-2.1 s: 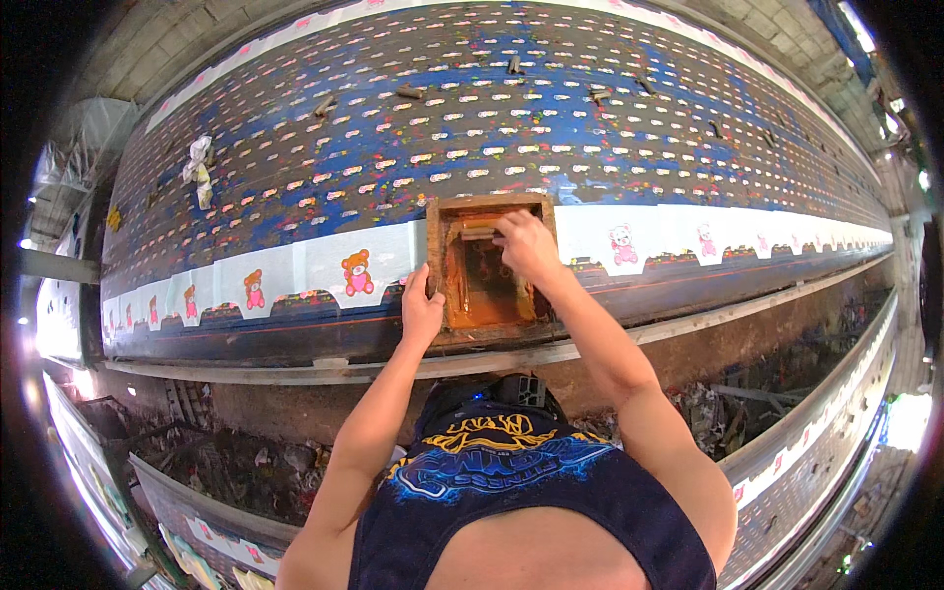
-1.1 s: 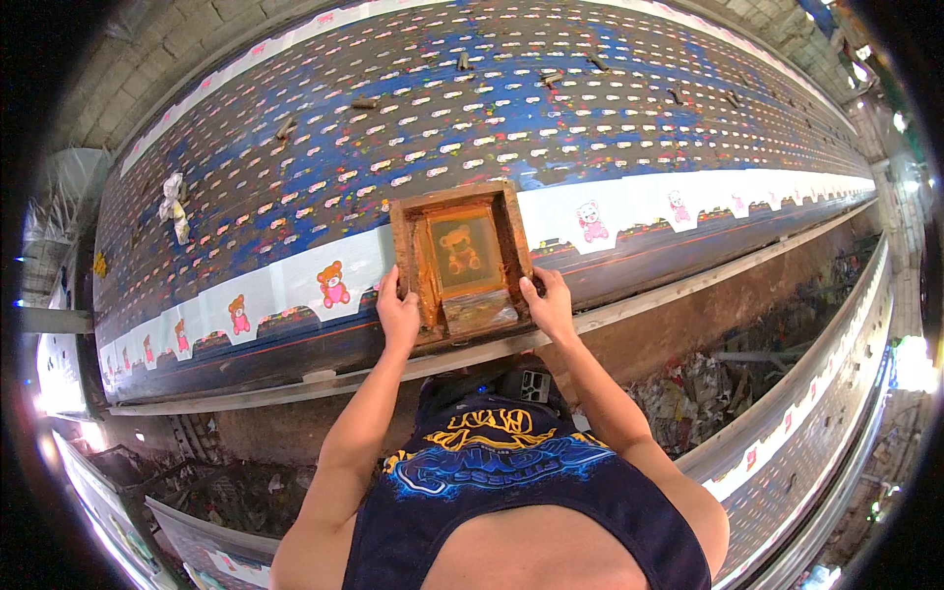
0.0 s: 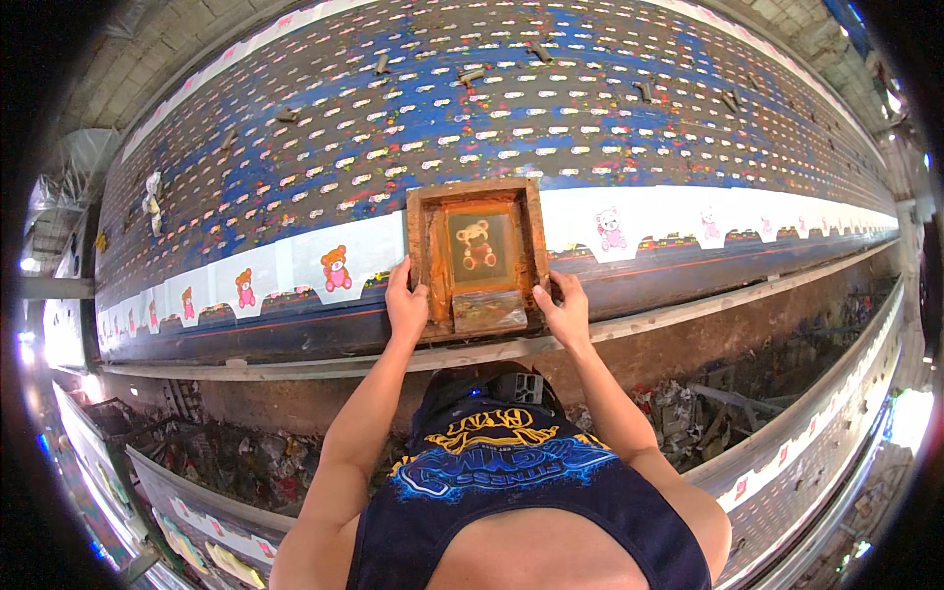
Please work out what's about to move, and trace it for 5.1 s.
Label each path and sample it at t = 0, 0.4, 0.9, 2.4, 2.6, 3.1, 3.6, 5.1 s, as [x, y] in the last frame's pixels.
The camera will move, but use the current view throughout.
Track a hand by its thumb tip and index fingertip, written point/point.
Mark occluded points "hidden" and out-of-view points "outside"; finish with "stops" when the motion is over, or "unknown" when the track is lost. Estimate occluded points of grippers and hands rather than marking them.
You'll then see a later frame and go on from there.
wooden screen-printing frame with bear stencil: [478, 257] [480, 251] [482, 249] [483, 249] [482, 250] [514, 240] [600, 236] [595, 238]
small wooden squeegee: [488, 311] [488, 305] [485, 282] [487, 302] [486, 306] [528, 300] [616, 287] [608, 207]
left hand: [419, 286]/[407, 258] [421, 280]/[407, 253] [424, 278]/[411, 250] [426, 279]/[415, 251] [425, 277]/[414, 250] [451, 269]/[437, 238] [542, 260]/[530, 231] [546, 263]/[533, 235]
right hand: [536, 289]/[550, 273] [509, 314]/[518, 283] [506, 293]/[498, 279] [508, 315]/[496, 296] [507, 316]/[514, 287] [578, 274]/[584, 264] [652, 267]/[655, 257] [616, 216]/[612, 205]

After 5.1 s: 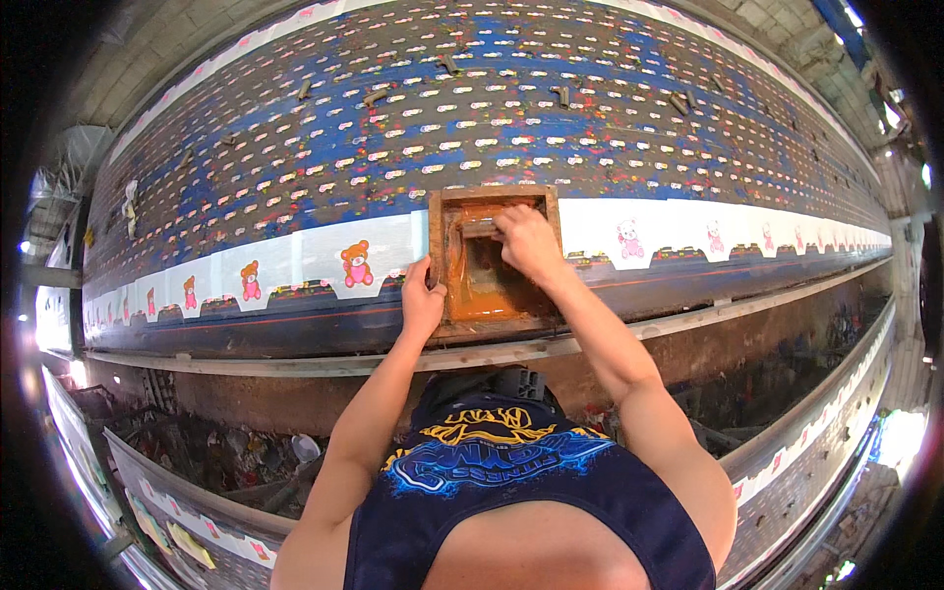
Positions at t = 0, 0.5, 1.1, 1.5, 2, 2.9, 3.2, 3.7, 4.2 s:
wooden screen-printing frame with bear stencil: [496, 261] [497, 259] [499, 256] [604, 246] [616, 248] [612, 249] [614, 248] stops
small wooden squeegee: [488, 230] [501, 298] [511, 312] [620, 298] [634, 296] [642, 297] [636, 248] [631, 245] [638, 295]
left hand: [439, 287]/[429, 258] [439, 285]/[429, 257] [438, 283]/[428, 251] [545, 270]/[536, 238] [563, 268]/[553, 240] stops
right hand: [508, 239]/[502, 227] [521, 310]/[511, 290] [557, 287]/[567, 279] [651, 276]/[656, 268] [661, 275]/[664, 268] [652, 306]/[645, 290] [642, 258]/[637, 244] [644, 256]/[636, 243] [665, 277]/[672, 266]

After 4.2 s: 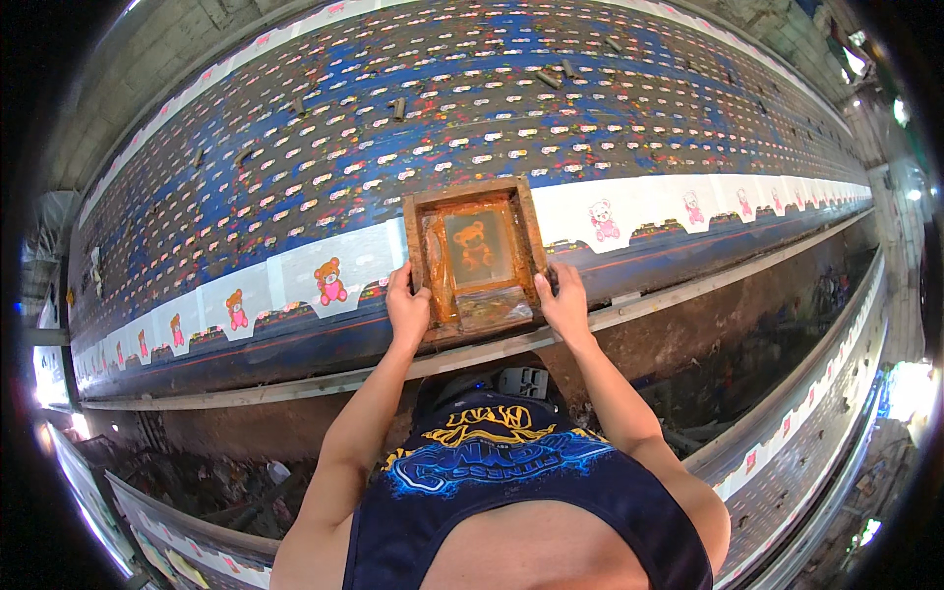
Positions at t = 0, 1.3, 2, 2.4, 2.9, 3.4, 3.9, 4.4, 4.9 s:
wooden screen-printing frame with bear stencil: [475, 257] [582, 235] [585, 233] [588, 235] [589, 235] [612, 226] [680, 216] [668, 219] [670, 220]
small wooden squeegee: [493, 308] [619, 278] [611, 259] [594, 187] [617, 278] [635, 275] [700, 254] stops
left hand: [422, 289]/[409, 263] [538, 264]/[524, 235] [542, 264]/[527, 237] [544, 265]/[530, 237] [545, 262]/[531, 236] [565, 258]/[556, 227] [643, 239]/[634, 213] stops
right hand: [530, 282]/[545, 266] [637, 280]/[642, 254] [628, 267]/[619, 254] [609, 194]/[602, 186] [626, 292]/[622, 270] [662, 248]/[661, 242] [717, 235]/[714, 229] [716, 261]/[717, 239] [711, 261]/[705, 247]

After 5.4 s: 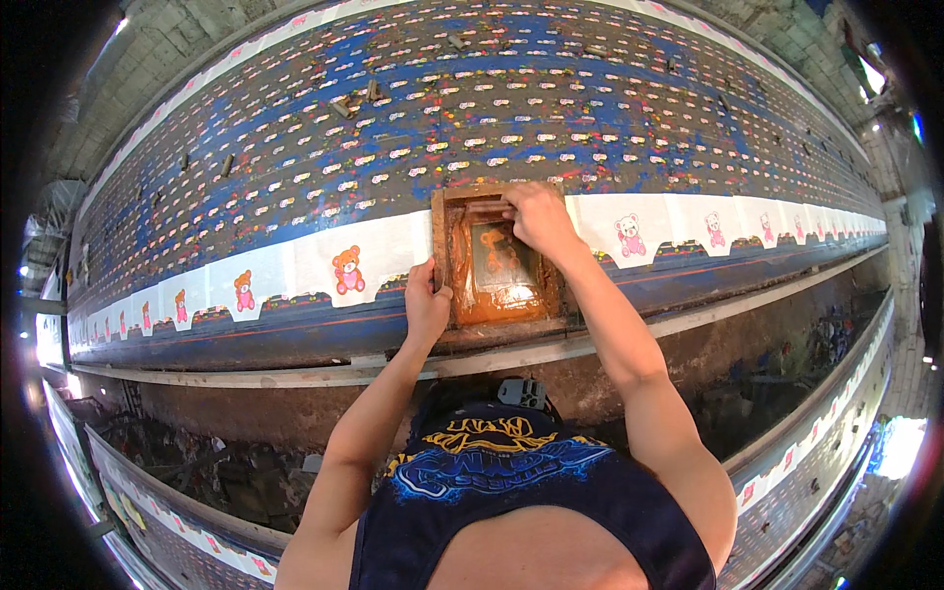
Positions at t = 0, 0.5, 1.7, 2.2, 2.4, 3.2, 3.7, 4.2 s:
wooden screen-printing frame with bear stencil: [500, 261] [501, 259] [619, 244] [617, 245] [608, 246] [618, 246] stops
small wooden squeegee: [493, 208] [508, 314] [644, 293] stops
left hand: [444, 286]/[434, 259] [445, 290]/[435, 261] [563, 271]/[556, 241] [558, 274]/[548, 241] [559, 272]/[549, 242] stops
right hand: [518, 217]/[510, 208] [528, 330]/[522, 307] [666, 272]/[673, 256] [666, 271]/[673, 251] [651, 239]/[675, 202] [608, 218]/[623, 156] stops

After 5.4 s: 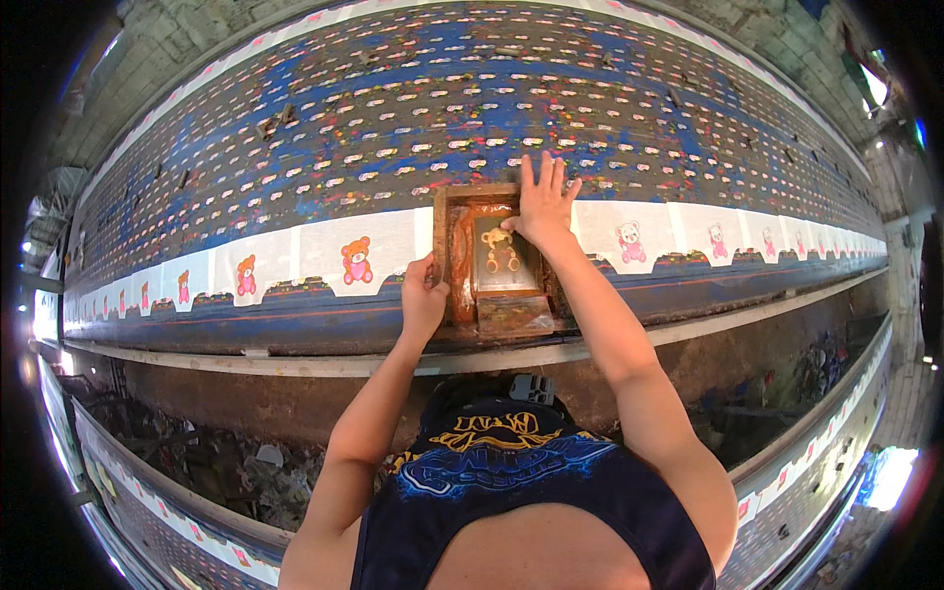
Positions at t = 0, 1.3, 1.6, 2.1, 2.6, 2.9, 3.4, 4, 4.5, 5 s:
small wooden squeegee: [513, 314] [513, 314] [513, 314] [513, 314] [513, 314] [513, 314] [513, 314] [508, 316] [504, 301] [497, 228]
right hand: [506, 227]/[528, 158] [496, 265]/[504, 193] unknown

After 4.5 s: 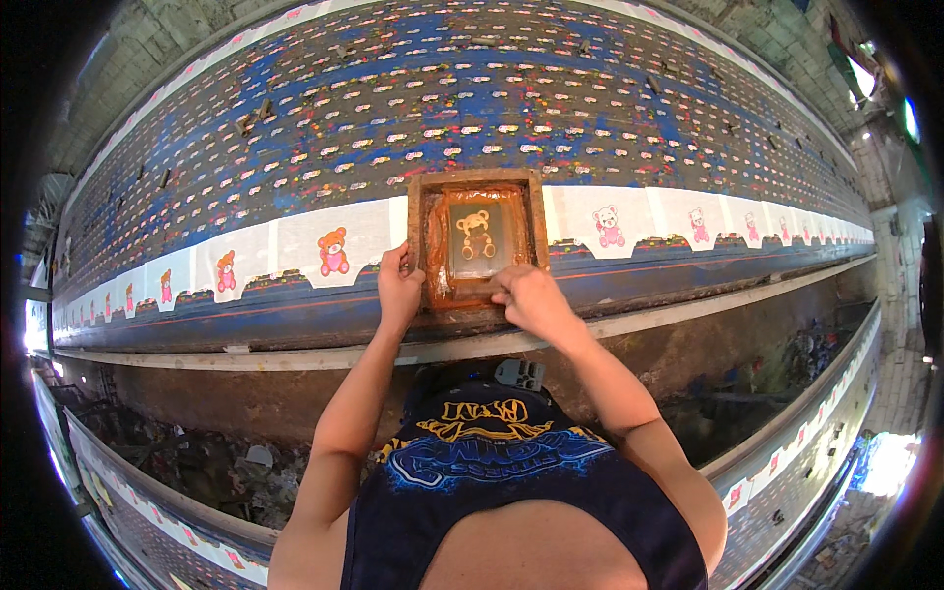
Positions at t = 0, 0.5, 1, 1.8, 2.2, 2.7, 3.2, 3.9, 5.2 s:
wooden screen-printing frame with bear stencil: [478, 246] [479, 246] [480, 248] [488, 244] [588, 233] [600, 237] stops
small wooden squeegee: [481, 288] [474, 215] [479, 245] [498, 304] [595, 289] [605, 289] [615, 286] [585, 198] [601, 192]
left hand: [418, 271]/[409, 244] [419, 274]/[412, 246] [420, 275]/[411, 248] [423, 273]/[416, 241] [525, 259]/[518, 227] [540, 262]/[532, 231] [541, 263]/[531, 234] stops
right hand: [504, 295]/[506, 287] [501, 227]/[489, 211] [506, 254]/[493, 238] [548, 278]/[560, 266] [639, 267]/[647, 255] [651, 268]/[654, 256] [629, 309]/[630, 279] [605, 204]/[601, 195] [619, 201]/[619, 197]

